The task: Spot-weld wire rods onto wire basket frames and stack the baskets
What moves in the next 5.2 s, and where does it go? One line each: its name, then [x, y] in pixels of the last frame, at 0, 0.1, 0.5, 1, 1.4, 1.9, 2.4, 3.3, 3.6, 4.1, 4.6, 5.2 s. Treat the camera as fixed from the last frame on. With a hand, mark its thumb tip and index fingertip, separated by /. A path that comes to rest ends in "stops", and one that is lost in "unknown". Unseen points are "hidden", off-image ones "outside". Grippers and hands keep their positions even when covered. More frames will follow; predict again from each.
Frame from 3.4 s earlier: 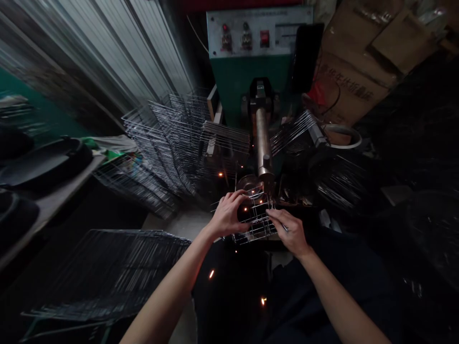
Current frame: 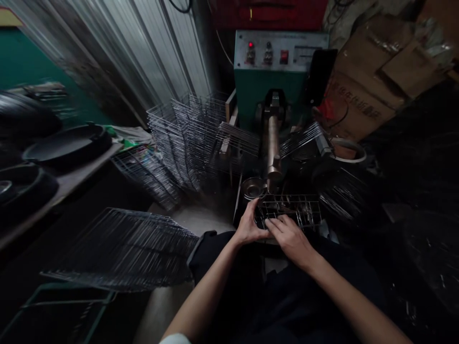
rectangular wire basket: [287, 214] [288, 214] [291, 212] [292, 212] [290, 207] [282, 200] [280, 202] [275, 194] [278, 194] [279, 199] [262, 213] [282, 221]
bunch of short wire rods: [276, 227] [277, 228] [282, 231] [282, 226] [281, 220] [277, 205] [280, 207] [285, 199] [332, 219] [333, 238] [306, 241] [279, 243]
right hand: [274, 231]/[263, 223] [276, 231]/[264, 223] [282, 228]/[267, 221] [281, 225]/[268, 220] [279, 218]/[267, 213] [274, 203]/[268, 201] [273, 201]/[273, 201] [280, 194]/[276, 194] [325, 214]/[326, 214] [328, 235]/[333, 237] [309, 241]/[298, 235] [279, 244]/[266, 239]

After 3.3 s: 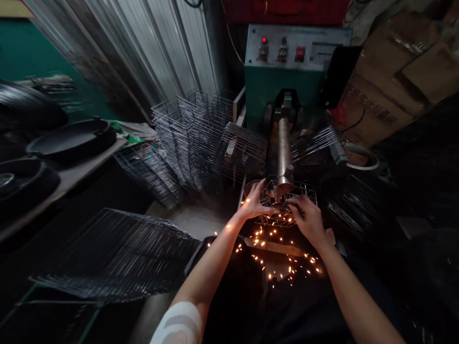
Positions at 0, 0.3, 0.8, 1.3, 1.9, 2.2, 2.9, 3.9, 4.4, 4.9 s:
rectangular wire basket: [285, 204] [287, 202] [287, 207] [269, 222] [293, 234] [304, 229] [302, 223] [293, 213] [290, 206] [284, 208]
bunch of short wire rods: [298, 210] [351, 236] [351, 259] [325, 266] [293, 266] [291, 241] [291, 234] [292, 213] [294, 208] [295, 209]
left hand: [277, 213]/[267, 179] [272, 216]/[263, 181] [270, 224]/[264, 204] [251, 243]/[241, 215] [269, 255]/[264, 210] [287, 246]/[277, 205] [285, 235]/[274, 198] [282, 218]/[270, 187] [279, 210]/[270, 179] unknown
right hand: [292, 204]/[287, 204] [343, 231]/[342, 229] [347, 257]/[350, 257] [329, 267]/[314, 256] [293, 268]/[278, 260] [292, 243]/[280, 231] [289, 233]/[279, 228] [284, 210]/[285, 210] [288, 204]/[287, 207] [293, 207]/[292, 207]

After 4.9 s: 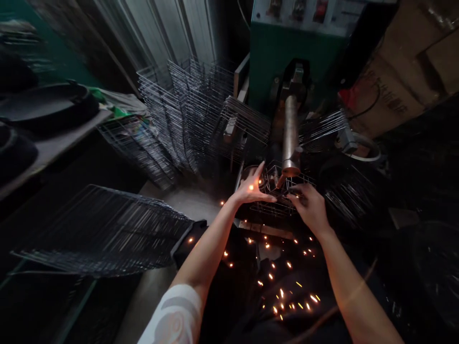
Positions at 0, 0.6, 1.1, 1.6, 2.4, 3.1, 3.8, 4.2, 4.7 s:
rectangular wire basket: [283, 194] [284, 196] [284, 203] [285, 212] [299, 215] [300, 208] [299, 206] [290, 199] [290, 192]
bunch of short wire rods: [295, 196] [330, 230] [320, 243] [300, 239] [293, 227] [289, 220] [289, 219] [290, 204] [290, 192]
right hand: [292, 194]/[292, 194] [320, 224]/[326, 218] [314, 238]/[317, 228] [306, 247]/[294, 233] [288, 227]/[280, 223] [289, 223]/[275, 215] [287, 214]/[276, 210] [284, 198]/[282, 197] [284, 187]/[286, 191]

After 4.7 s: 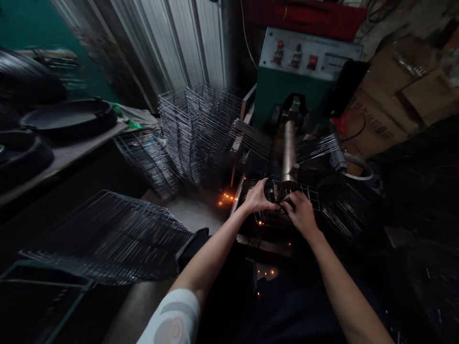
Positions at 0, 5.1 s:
rectangular wire basket: [288, 204] [290, 225]
bunch of short wire rods: [288, 204] [335, 247]
left hand: [279, 208]/[270, 178] [266, 236]/[260, 202]
right hand: [283, 200]/[285, 204] [322, 243]/[312, 238]

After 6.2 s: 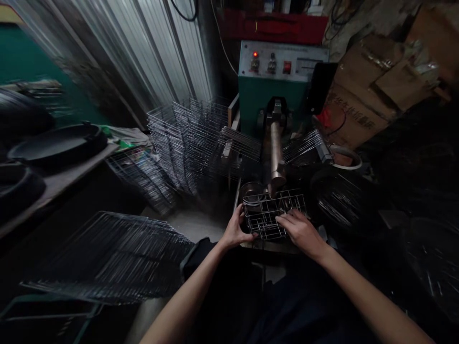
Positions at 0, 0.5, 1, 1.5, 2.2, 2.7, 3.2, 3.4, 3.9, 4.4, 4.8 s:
rectangular wire basket: [274, 214] [271, 213] [268, 202] [268, 196] [273, 241] [277, 224] [275, 213] [275, 215] [271, 202] [267, 200] [270, 220]
bunch of short wire rods: [288, 225] [287, 221] [285, 209] [302, 208] [300, 249] [284, 236] [283, 222] [285, 221] [284, 210] [311, 214] [318, 232]
left hand: [257, 236]/[245, 203] [254, 231]/[243, 200] [253, 217]/[243, 191] unknown
right hand: [287, 224]/[273, 219] [281, 217]/[275, 218] [278, 201]/[280, 204] [293, 206]/[290, 206] [293, 250]/[288, 249] [283, 234]/[272, 226] [283, 220]/[272, 216] [281, 218]/[274, 216] [278, 200]/[278, 201] [302, 212]/[303, 210] [312, 232]/[308, 229]

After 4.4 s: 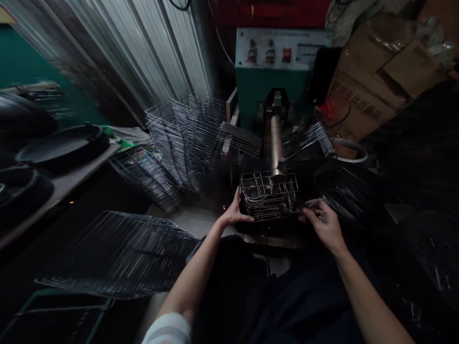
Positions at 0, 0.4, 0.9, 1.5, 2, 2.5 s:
rectangular wire basket: [269, 196] [272, 216] [273, 230] [276, 212] [276, 209] [271, 200]
bunch of short wire rods: [313, 210] [321, 229] [283, 238] [286, 224] [287, 215] [286, 201]
left hand: [254, 216]/[239, 183] [250, 233]/[243, 200] [267, 240]/[264, 194] [270, 224]/[265, 178] [271, 214]/[264, 170] [266, 200]/[262, 160]
right hand: [304, 208]/[305, 206] [314, 229]/[310, 225] [276, 235]/[272, 235] [285, 222]/[273, 217] [282, 210]/[278, 209] [282, 196]/[280, 196]

